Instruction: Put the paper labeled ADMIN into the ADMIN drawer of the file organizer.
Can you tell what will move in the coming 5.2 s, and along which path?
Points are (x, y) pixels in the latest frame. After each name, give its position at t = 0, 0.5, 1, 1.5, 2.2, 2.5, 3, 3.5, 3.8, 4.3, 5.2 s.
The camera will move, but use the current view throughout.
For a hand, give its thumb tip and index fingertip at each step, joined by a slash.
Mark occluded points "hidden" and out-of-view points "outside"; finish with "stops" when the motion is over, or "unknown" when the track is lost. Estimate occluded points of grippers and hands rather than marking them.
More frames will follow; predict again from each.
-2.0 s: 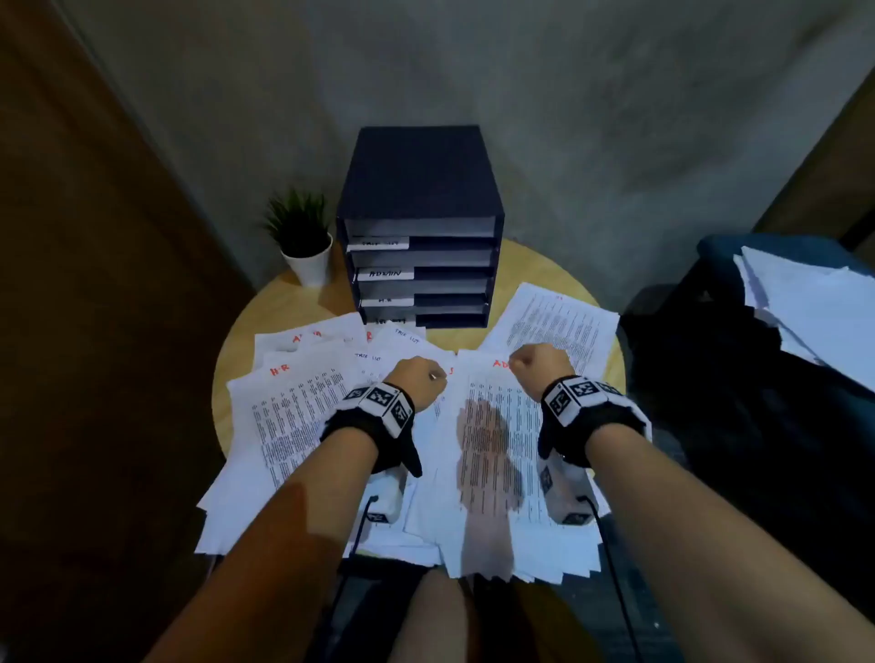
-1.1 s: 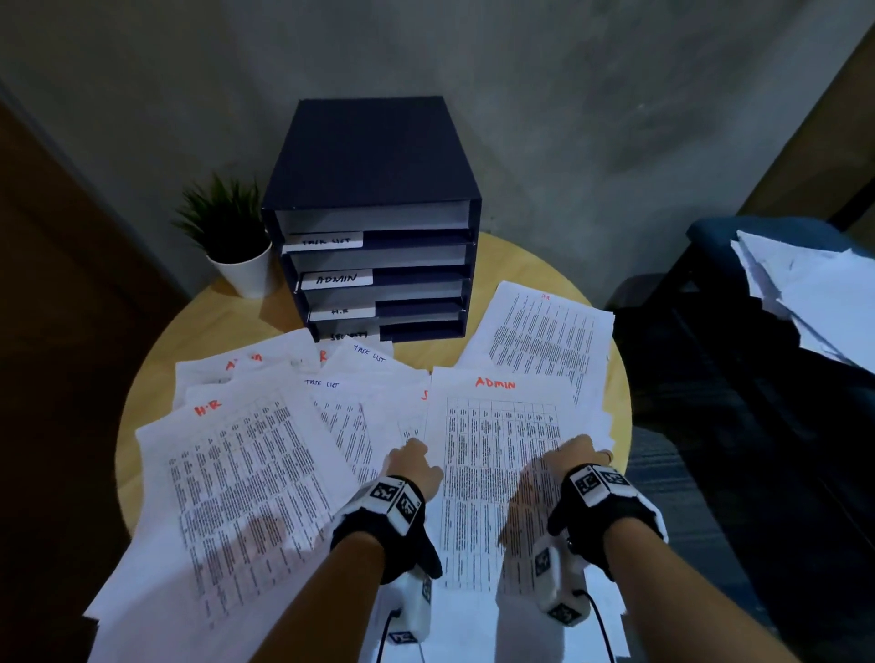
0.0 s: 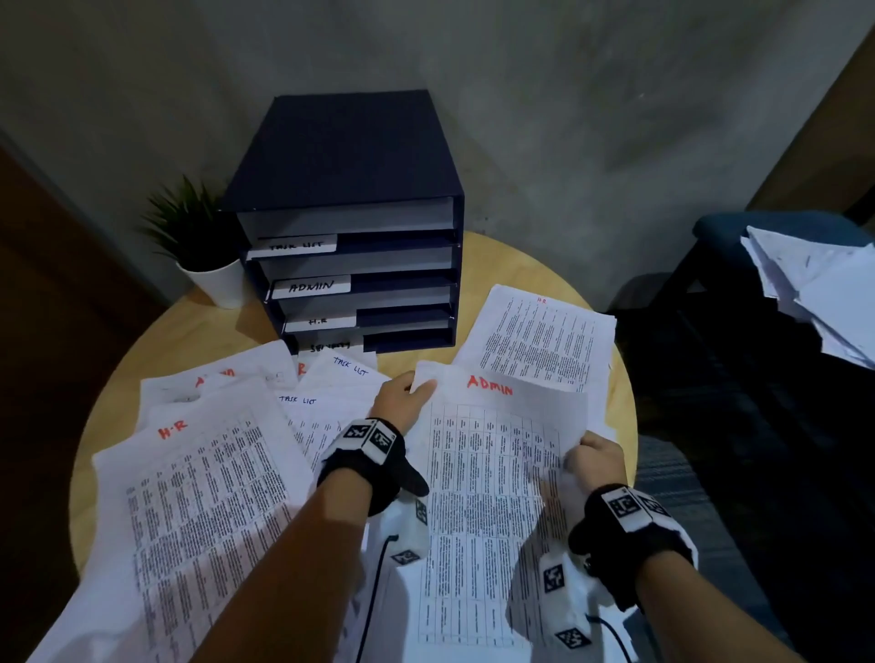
printed papers labeled ADMIN: (492, 499) (452, 441) (414, 428) (388, 418) (357, 355) (356, 319) (366, 298) (350, 272) (358, 272) (358, 271) (357, 265)
left hand: (433, 379)/(434, 382) (360, 329)/(356, 326) (309, 329)/(323, 325) (333, 471)/(331, 448) (272, 368)/(282, 368) unknown
right hand: (571, 468)/(552, 457) (509, 427)/(518, 419) (469, 471)/(482, 461) (448, 437)/(466, 437) (445, 371)/(445, 363) (452, 346)/(445, 333) (470, 297)/(461, 299) (435, 289)/(447, 276) (430, 295)/(444, 271) (411, 304)/(428, 255) (404, 324)/(407, 275)

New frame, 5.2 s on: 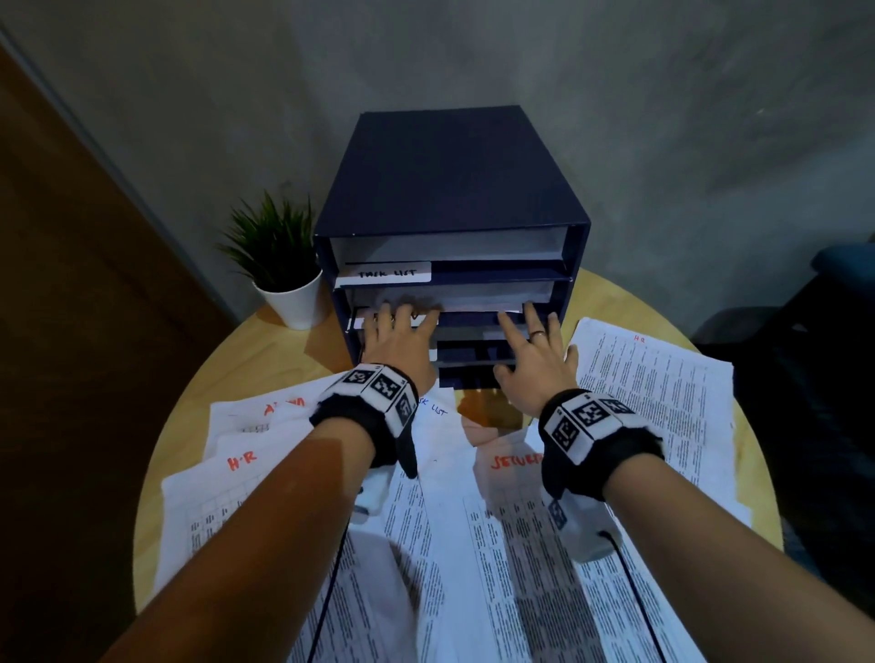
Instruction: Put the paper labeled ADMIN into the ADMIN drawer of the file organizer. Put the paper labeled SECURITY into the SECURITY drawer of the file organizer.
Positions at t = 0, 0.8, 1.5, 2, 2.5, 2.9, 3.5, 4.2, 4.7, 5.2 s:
printed papers labeled SECURITY: (540, 574) (540, 574) (550, 593) (535, 571) (535, 547) (540, 550) (508, 537) (477, 549) (455, 469) (462, 419)
left hand: (429, 362)/(433, 304) (444, 477)/(442, 453) (449, 438)/(444, 453) (410, 424)/(408, 414) (455, 499)/(439, 507) (483, 520)/(468, 482) (444, 488)/(422, 476) (411, 580)/(400, 559) (391, 469)/(358, 472) (402, 434)/(403, 434)
right hand: (497, 364)/(501, 308) (562, 493)/(560, 505) (578, 469)/(615, 410) (584, 466)/(595, 487) (590, 449)/(585, 453) (589, 465)/(607, 452) (556, 488)/(561, 493) (555, 575)/(543, 545) (532, 464)/(530, 452) (548, 468)/(540, 435)

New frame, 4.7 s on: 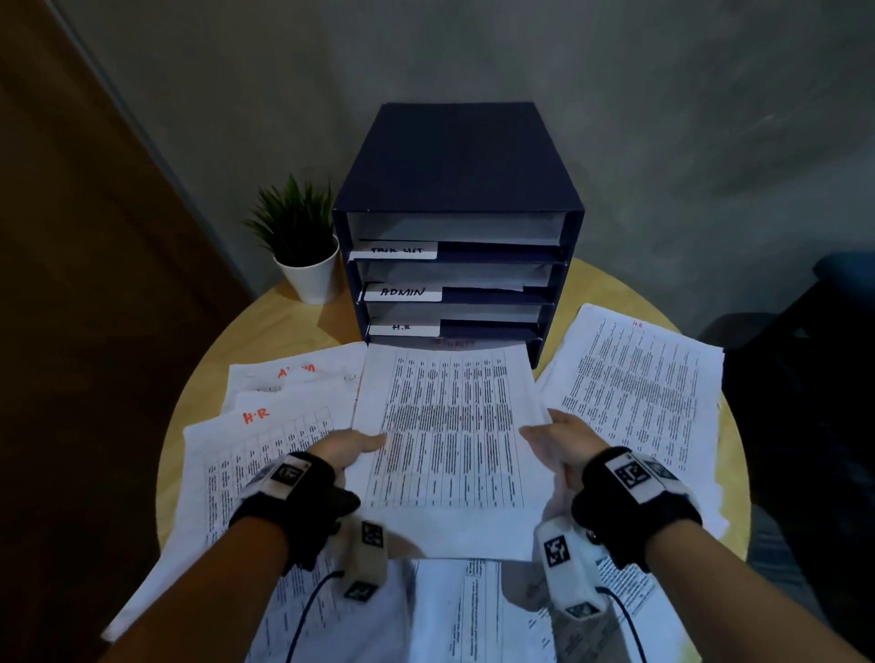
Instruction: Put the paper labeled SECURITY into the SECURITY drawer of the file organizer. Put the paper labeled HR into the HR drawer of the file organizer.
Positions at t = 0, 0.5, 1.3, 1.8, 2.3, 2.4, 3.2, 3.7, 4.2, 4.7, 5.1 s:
printed papers labeled SECURITY: (448, 431) (457, 388) (459, 356) (462, 345) (468, 345) (469, 345) (461, 345) (461, 345) (461, 345) (461, 345) hidden
printed papers with small HR label: (637, 390) (637, 390) (637, 390) (637, 390) (637, 390) (637, 390) (637, 390) (637, 390) (637, 390) (644, 388) (593, 407)
left hand: (390, 430)/(360, 433) (402, 400)/(404, 403) (412, 389)/(413, 385) (404, 357)/(364, 346) (420, 349)/(420, 340) (423, 348)/(426, 340) (430, 379)/(440, 350) (446, 390)/(458, 360) (521, 400)/(518, 393) (556, 380)/(567, 383) (488, 432)/(498, 420)
right hand: (520, 432)/(520, 424) (535, 438)/(531, 410) (503, 400)/(528, 369) (469, 409)/(472, 382) (467, 415)/(468, 386) (469, 414)/(471, 385) (480, 417)/(473, 388) (508, 408)/(496, 383) (603, 425)/(601, 417) (617, 421)/(631, 407) (673, 423)/(681, 414)

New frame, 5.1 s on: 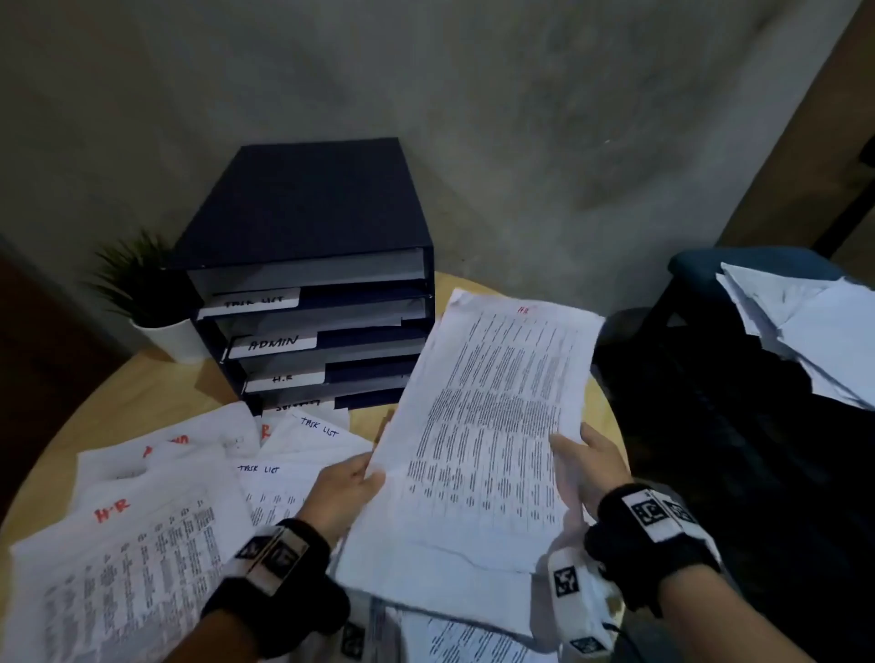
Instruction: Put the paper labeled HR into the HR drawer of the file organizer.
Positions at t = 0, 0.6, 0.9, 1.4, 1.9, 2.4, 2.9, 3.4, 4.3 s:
printed papers with small HR label: (485, 431) (382, 447) (356, 477) (349, 537) (337, 492) (344, 453) (337, 405) (331, 384) (337, 368)
left hand: (380, 478)/(392, 462) (307, 469)/(308, 448) (282, 499)/(285, 488) (282, 583)/(279, 563) (272, 505)/(270, 495) (273, 532)/(296, 524) (252, 434)/(259, 429) (273, 431)/(265, 438) (335, 403)/(343, 360)
right hand: (554, 435)/(564, 423) (461, 459)/(446, 437) (420, 522)/(414, 499) (431, 586)/(444, 579) (408, 518)/(417, 513) (413, 474)/(422, 473) (413, 440)/(419, 408) (406, 408)/(428, 389) (369, 422)/(377, 390)

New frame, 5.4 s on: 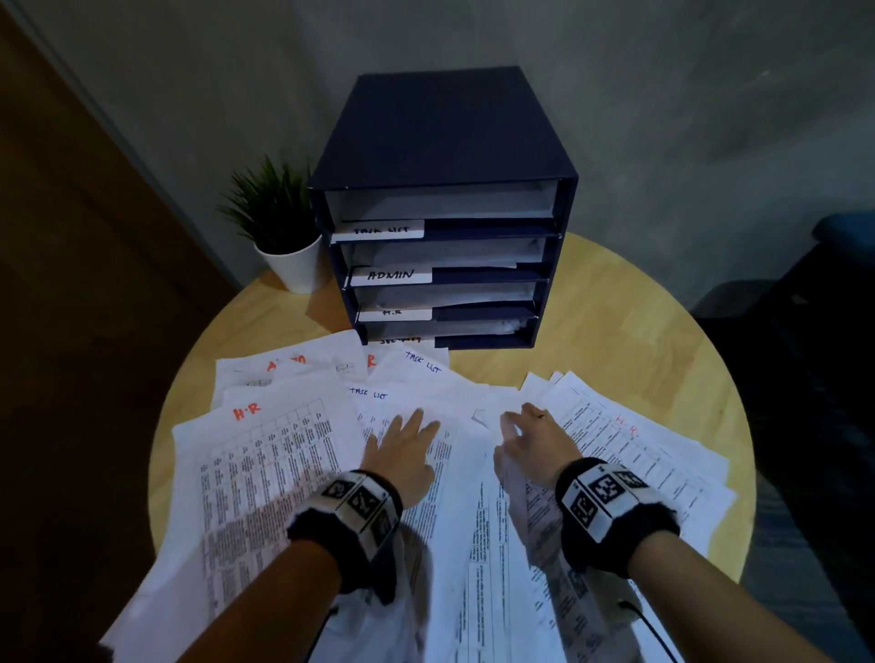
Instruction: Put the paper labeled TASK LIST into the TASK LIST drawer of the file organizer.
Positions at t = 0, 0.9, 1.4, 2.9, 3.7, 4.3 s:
printed papers with large HR label: (267, 506) (267, 506) (257, 531) (373, 550) (417, 467) (421, 471)
left hand: (423, 461)/(436, 415) (377, 502)/(328, 473) (361, 520)/(344, 475) (467, 521)/(479, 516) (337, 433)/(318, 403) (339, 465)/(321, 429)
right hand: (508, 439)/(505, 427) (442, 481)/(438, 467) (439, 466)/(435, 466) (468, 477)/(452, 478) (474, 439)/(469, 424) (492, 488)/(497, 469)

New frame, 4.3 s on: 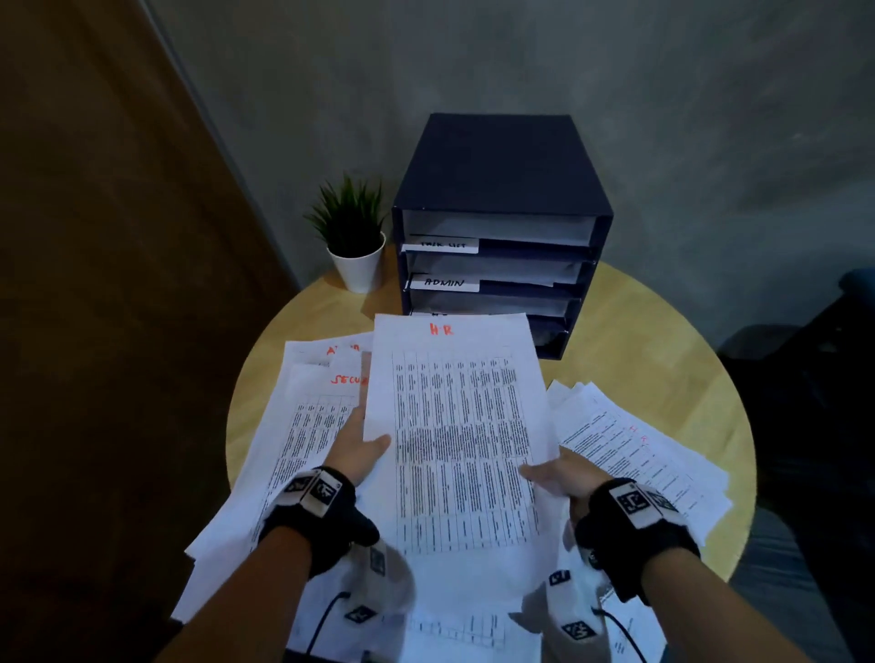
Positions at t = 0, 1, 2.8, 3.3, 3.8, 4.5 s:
printed papers with large HR label: (458, 444) (496, 358) hidden (500, 302) (492, 300) (492, 300)
left hand: (387, 435)/(372, 405) (428, 318)/(432, 311) unknown
right hand: (515, 471)/(519, 458) (535, 401)/(537, 402) (517, 362)/(521, 335) (537, 363)/(539, 337) (531, 369)/(527, 342) (552, 388)/(542, 372)

